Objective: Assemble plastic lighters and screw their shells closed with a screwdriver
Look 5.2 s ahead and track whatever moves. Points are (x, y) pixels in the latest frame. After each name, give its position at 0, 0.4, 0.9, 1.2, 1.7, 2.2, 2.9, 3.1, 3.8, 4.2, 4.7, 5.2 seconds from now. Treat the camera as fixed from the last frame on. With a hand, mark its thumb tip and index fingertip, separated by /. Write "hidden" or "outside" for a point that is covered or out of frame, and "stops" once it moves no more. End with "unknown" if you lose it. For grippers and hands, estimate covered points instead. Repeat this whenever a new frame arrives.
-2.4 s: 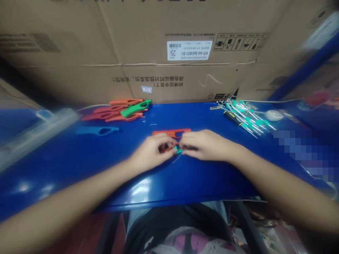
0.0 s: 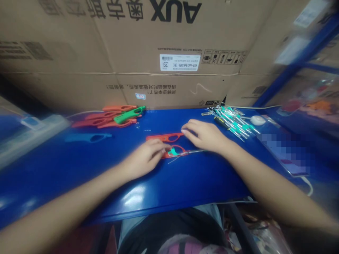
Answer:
small silver lighter insert: (206, 114) (206, 114) (206, 114) (206, 114) (206, 113) (197, 124) (192, 126) (178, 138) (160, 137) (161, 141) (162, 146) (162, 148)
left hand: (165, 150)/(172, 148) (167, 158)/(175, 149) (161, 160)/(171, 150) (160, 160)/(169, 150) (158, 159)/(165, 153) (159, 159)/(166, 153) (161, 162)/(166, 151) (164, 152)/(168, 138) (162, 142)/(165, 139) (165, 142)/(165, 147) (167, 145)/(170, 148) (170, 150)/(164, 157)
right hand: (183, 132)/(182, 131) (212, 115)/(210, 115) (233, 114)/(230, 112) (240, 115)/(237, 115) (210, 119)/(205, 113) (200, 126)/(195, 125) (197, 129)/(195, 128) (183, 139)/(182, 138) (177, 156)/(178, 157) (177, 159)/(177, 160) (173, 149)/(176, 148) (171, 153)/(174, 154)

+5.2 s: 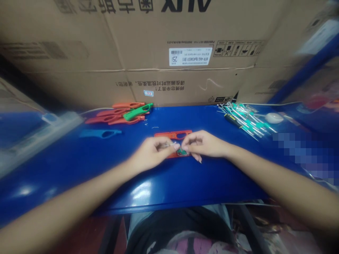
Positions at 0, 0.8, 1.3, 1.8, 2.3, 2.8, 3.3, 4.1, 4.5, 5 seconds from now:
left hand: (179, 147)/(173, 154) (176, 142)/(174, 147) (176, 143)/(175, 147) (178, 146)/(178, 149) (177, 146)/(175, 150) (178, 147)/(176, 150) stops

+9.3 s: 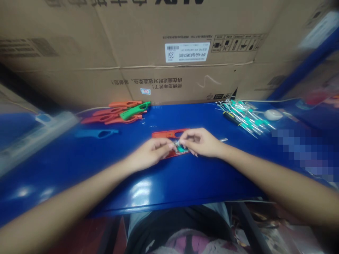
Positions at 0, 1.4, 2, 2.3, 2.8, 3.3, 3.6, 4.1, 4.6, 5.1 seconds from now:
left hand: (176, 145)/(174, 153) (176, 141)/(175, 149) (177, 142)/(175, 149) (177, 143)/(175, 150) (173, 142)/(170, 143) (168, 151)/(169, 153) stops
right hand: (178, 144)/(182, 145) (177, 141)/(181, 143) (178, 141)/(181, 142) (177, 142)/(181, 144) (183, 142)/(180, 141) (188, 150)/(189, 149) (188, 150)/(191, 150) (189, 150)/(190, 150) (189, 148)/(188, 148) (192, 147)/(189, 148)

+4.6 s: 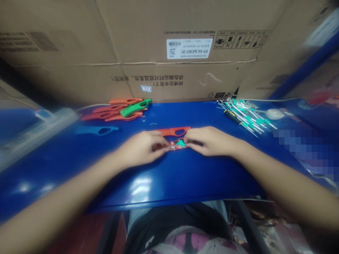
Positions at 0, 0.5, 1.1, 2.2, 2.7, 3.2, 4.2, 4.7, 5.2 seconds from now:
orange lighter shell cover half: (172, 132) (172, 132) (172, 132) (172, 132) (172, 132) (171, 132) (174, 131) (174, 143) (173, 145)
left hand: (167, 149)/(170, 148) (167, 149)/(169, 148) (165, 149)/(168, 148) (164, 149)/(169, 149) (162, 149)/(165, 149) (164, 145)/(166, 143) (165, 140)/(167, 126) (168, 151)/(168, 143) (168, 153)/(169, 146)
right hand: (190, 146)/(188, 146) (192, 145)/(189, 146) (197, 144)/(198, 144) (190, 161)/(174, 146) (190, 159)/(175, 147) (190, 137)/(177, 134) (189, 128)/(190, 128) (186, 146)/(181, 137) (187, 150)/(182, 142)

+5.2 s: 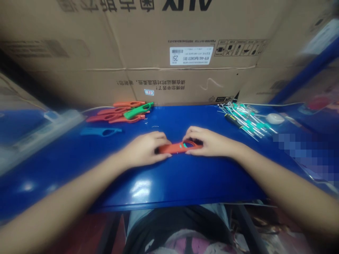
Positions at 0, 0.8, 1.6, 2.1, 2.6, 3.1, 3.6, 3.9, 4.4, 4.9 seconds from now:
orange lighter body with green trigger and metal tube: (175, 151) (175, 151) (177, 143) (173, 132) (172, 145) (172, 143) (171, 142) (169, 137) (168, 136) (168, 140)
orange lighter shell cover half: (175, 147) (175, 148) (177, 141) (173, 129) (172, 143) (172, 141) (171, 140) (169, 135) (168, 134) (168, 139)
left hand: (170, 155)/(170, 148) (168, 155)/(170, 150) (171, 147)/(168, 145) (165, 134)/(166, 127) (172, 151)/(169, 144) (170, 149)/(168, 142) (169, 147)/(168, 140) (166, 142)/(164, 136) (166, 141)/(164, 137) (171, 143)/(166, 150)
right hand: (188, 152)/(183, 144) (187, 153)/(183, 145) (187, 144)/(189, 143) (186, 128)/(187, 130) (182, 149)/(178, 142) (183, 146)/(180, 139) (185, 144)/(186, 142) (192, 138)/(191, 129) (193, 134)/(193, 133) (190, 140)/(192, 140)

